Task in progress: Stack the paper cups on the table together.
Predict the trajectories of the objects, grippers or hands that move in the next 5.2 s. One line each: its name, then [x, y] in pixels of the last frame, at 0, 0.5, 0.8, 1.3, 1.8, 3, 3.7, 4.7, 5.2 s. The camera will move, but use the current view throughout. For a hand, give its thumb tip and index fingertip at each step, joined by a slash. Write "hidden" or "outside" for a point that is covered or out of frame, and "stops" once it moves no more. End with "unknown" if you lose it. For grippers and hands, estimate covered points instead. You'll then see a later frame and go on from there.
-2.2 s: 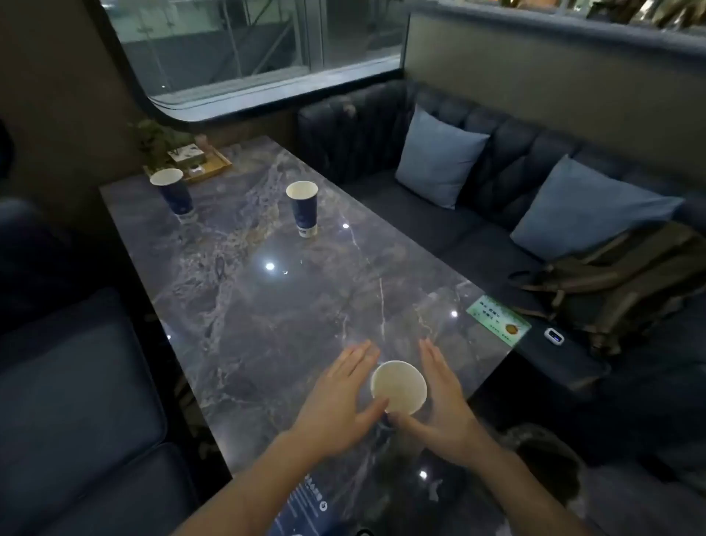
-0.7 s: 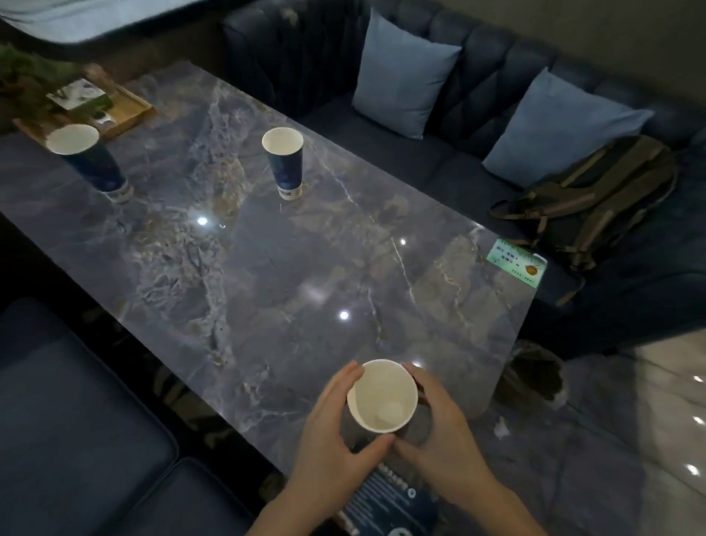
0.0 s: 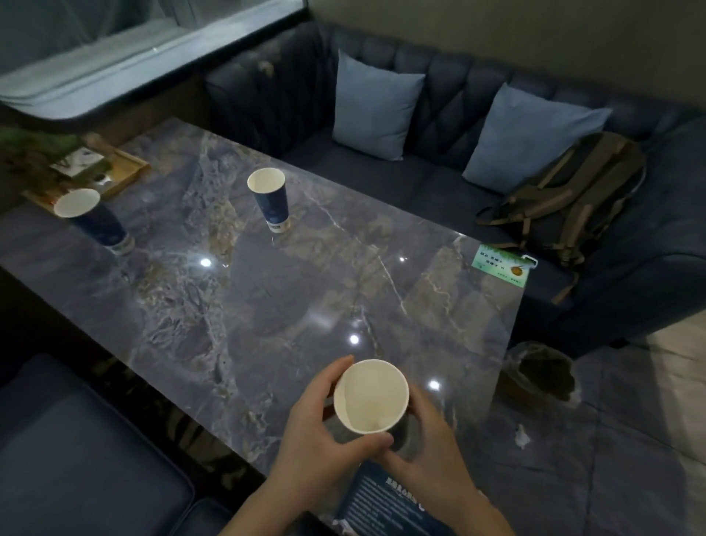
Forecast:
blue paper cup: [373, 402] [341, 346] [287, 305] [288, 281] [319, 279] [328, 298] [325, 331] [288, 338] [267, 328]
blue paper cup: [270, 198] [270, 198] [270, 198] [270, 198] [270, 198] [273, 214] [259, 280] [262, 313] [271, 301]
left hand: [392, 438]/[357, 357] [334, 351]/[318, 307] [280, 305]/[273, 275] [279, 279]/[271, 252] [270, 211]/[261, 205] [267, 197]/[260, 178] [215, 244]/[225, 237] [248, 279]/[262, 268] [253, 285]/[271, 285]
right hand: [361, 440]/[384, 370] [331, 393]/[356, 336] [274, 346]/[310, 292] [274, 312]/[307, 279] [296, 301]/[330, 278] [293, 318]/[344, 297] [306, 349]/[346, 322] [273, 366]/[300, 326] [255, 363]/[278, 323]

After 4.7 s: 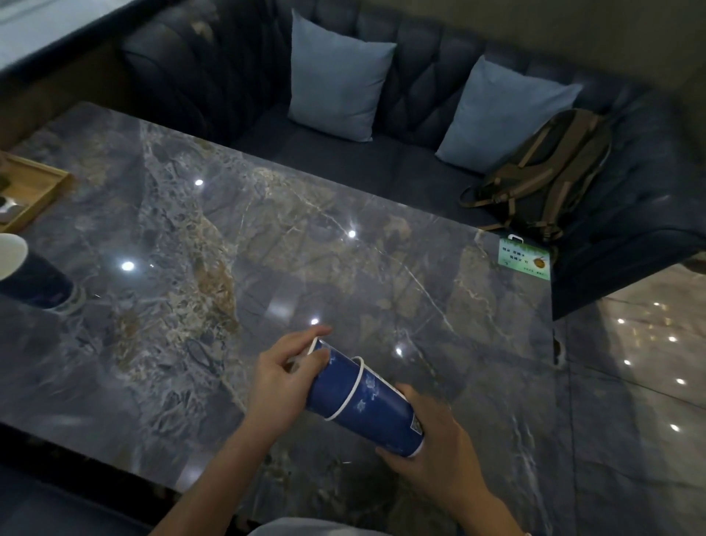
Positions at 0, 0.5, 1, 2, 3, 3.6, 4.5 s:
blue paper cup: [377, 410] [368, 414] [370, 422] [384, 456] [142, 313] [123, 300] [138, 315]
blue paper cup: [332, 381] [336, 362] [345, 368] [347, 387] [125, 282] [115, 274] [133, 284]
blue paper cup: [31, 275] [31, 275] [31, 275] [31, 275] [31, 275] [47, 264] [44, 273]
left hand: [325, 354]/[333, 332] [340, 363]/[354, 354] [351, 370]/[367, 358] [368, 413]/[360, 376] [38, 290]/[35, 274] [51, 259]/[46, 233] [39, 260]/[40, 237]
right hand: [374, 453]/[388, 392] [362, 462]/[369, 398] [361, 475]/[369, 405] [375, 519]/[377, 444] [125, 363]/[150, 311] [110, 349]/[129, 290] [117, 362]/[148, 308]

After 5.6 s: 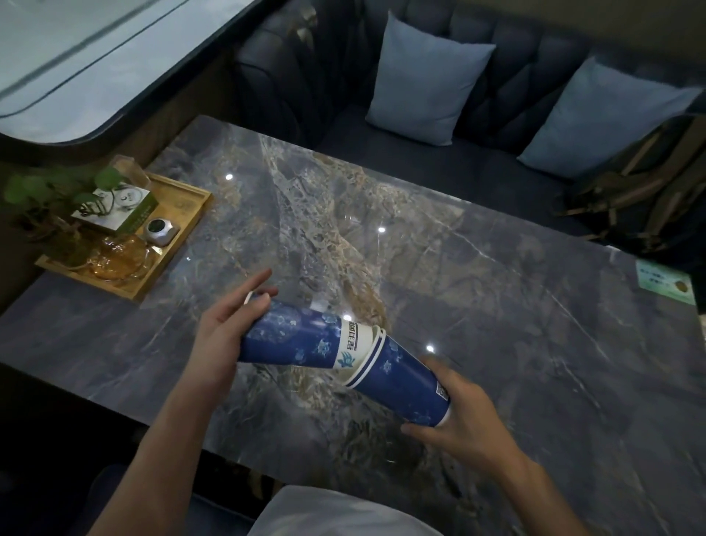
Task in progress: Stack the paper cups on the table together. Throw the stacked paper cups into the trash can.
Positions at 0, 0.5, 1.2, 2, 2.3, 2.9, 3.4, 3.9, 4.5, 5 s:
blue paper cup: [402, 384] [392, 384] [385, 390] [493, 447] [621, 509] outside [698, 509] outside outside outside
blue paper cup: [367, 357] [353, 363] hidden hidden hidden hidden hidden hidden hidden hidden
blue paper cup: [303, 336] [318, 351] [340, 348] [436, 386] [538, 447] [597, 495] [585, 464] [642, 480] outside outside
left hand: [268, 300]/[274, 273] [305, 318]/[314, 291] [369, 350]/[377, 319] [486, 403]/[480, 376] [615, 485]/[580, 435] outside/[634, 459] [685, 501]/[616, 435] outside/[666, 447] outside outside
right hand: [402, 434]/[407, 364] [396, 438]/[401, 363] [386, 442]/[389, 371] [494, 502]/[492, 418] outside/[617, 477] outside outside outside outside outside

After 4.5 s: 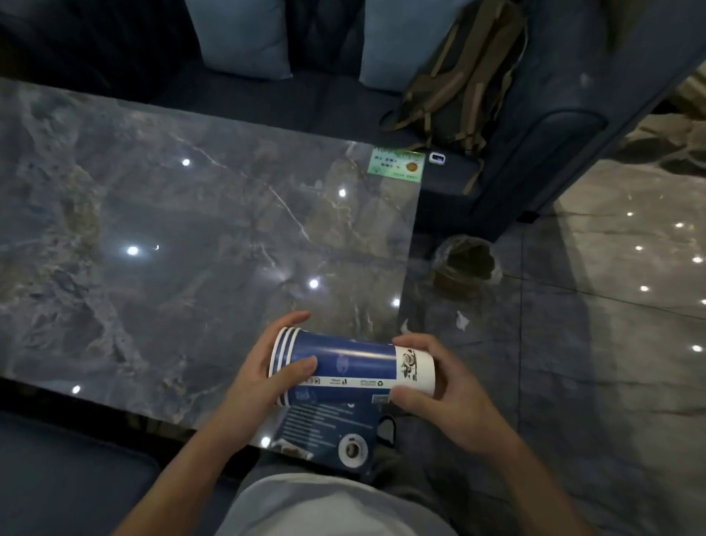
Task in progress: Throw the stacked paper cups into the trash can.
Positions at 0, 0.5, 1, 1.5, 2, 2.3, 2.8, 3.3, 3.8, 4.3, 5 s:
blue paper cup: [355, 370] [375, 382] [493, 366] [622, 349] [599, 341] [610, 315] outside [660, 195] [561, 201] [504, 224] [477, 249]
blue paper cup: [276, 357] [303, 362] [425, 340] [555, 339] [528, 338] [538, 317] [687, 236] [619, 206] [528, 207] [480, 224] [462, 246]
left hand: [315, 366]/[311, 318] [336, 372]/[332, 321] [446, 335]/[430, 310] [559, 331]/[527, 310] [548, 332]/[501, 302] [551, 317]/[509, 284] [676, 262]/[670, 241] [622, 224]/[611, 206] [534, 221]/[529, 211] [486, 230]/[481, 230] [470, 250]/[469, 251]
right hand: [390, 396]/[395, 346] [407, 415]/[414, 365] [517, 402]/[519, 353] [646, 374]/[624, 325] [623, 368]/[600, 314] [636, 335]/[618, 289] outside [683, 200]/[668, 177] [584, 213]/[582, 203] [525, 238]/[517, 233] [481, 267]/[479, 262]

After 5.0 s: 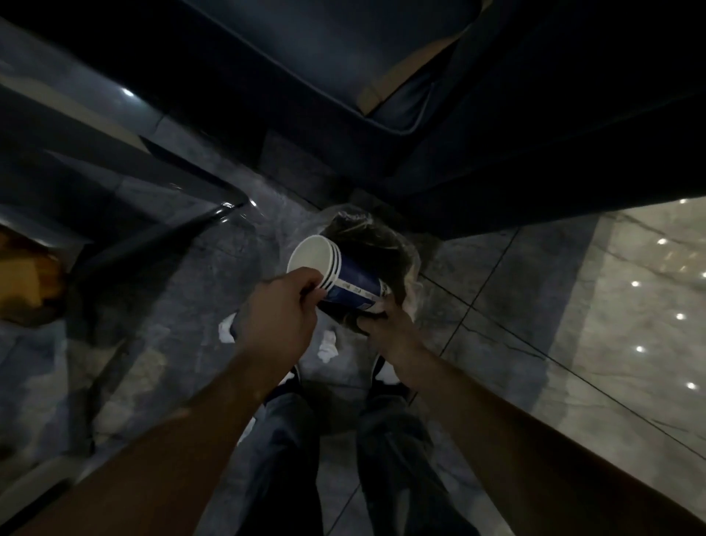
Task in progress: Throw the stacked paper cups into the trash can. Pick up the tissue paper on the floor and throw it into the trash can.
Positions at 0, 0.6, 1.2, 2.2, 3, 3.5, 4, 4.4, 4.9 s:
blue paper cup: [351, 282] [353, 274] [342, 264] [342, 278] stops
blue paper cup: [311, 262] [344, 264] [334, 253] stops
crumpled white tissue: [328, 346] [328, 346] [328, 346] [328, 346] [328, 346] [326, 348] [268, 349] [229, 327] [249, 321]
crumpled white tissue: [246, 429] [246, 429] [246, 429] [246, 429] [246, 429] [242, 416] [205, 402] [196, 379] [203, 384]
left hand: [322, 285]/[318, 285] [350, 285]/[355, 289] [346, 282]/[347, 285] [221, 480]/[227, 480] [246, 449]/[241, 442] [243, 424]/[242, 418] [200, 407]/[204, 402] [184, 381]/[188, 373] [194, 387]/[196, 382]
right hand: [348, 321]/[367, 293] [364, 301]/[358, 270] [372, 303]/[359, 289] [340, 405]/[339, 413] [324, 362]/[322, 359] [322, 352]/[321, 354] [265, 354]/[267, 349] [229, 327]/[226, 324] [247, 324]/[242, 317]

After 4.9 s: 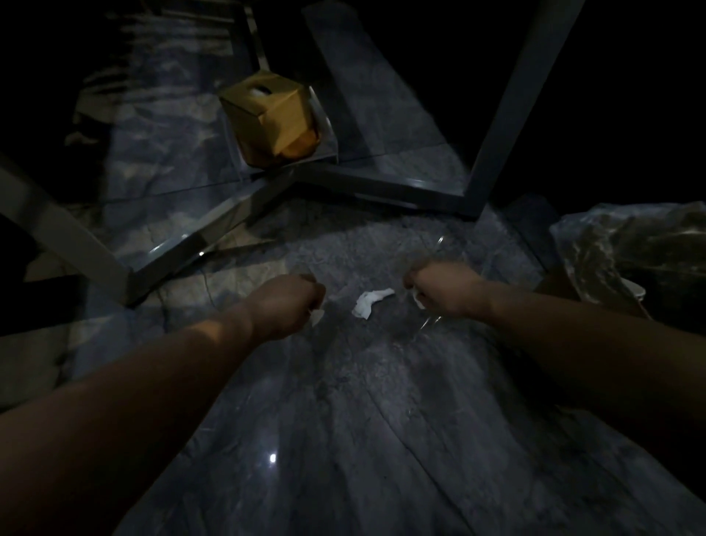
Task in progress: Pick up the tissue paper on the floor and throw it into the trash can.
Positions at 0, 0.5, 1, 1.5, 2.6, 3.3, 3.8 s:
crumpled white tissue: [417, 298] [415, 305] [395, 315] [385, 314] [444, 300] [466, 268] [655, 240]
crumpled white tissue: [317, 315] [311, 315] [315, 316] [311, 317] [330, 293] [393, 260] [573, 238]
twisted white tissue: [371, 302] [371, 302] [371, 302] [366, 301] [424, 289] [451, 245] [659, 208]
left hand: [308, 307]/[312, 306] [303, 307]/[307, 307] [310, 308]/[317, 303] [304, 311]/[316, 304] [331, 299]/[333, 294] [395, 260]/[400, 257] [575, 236]/[575, 234]
right hand: [419, 293]/[414, 288] [418, 301]/[409, 297] [387, 310]/[368, 301] [388, 320]/[379, 314] [431, 279]/[417, 284] [459, 233]/[447, 234] [695, 202]/[682, 196]

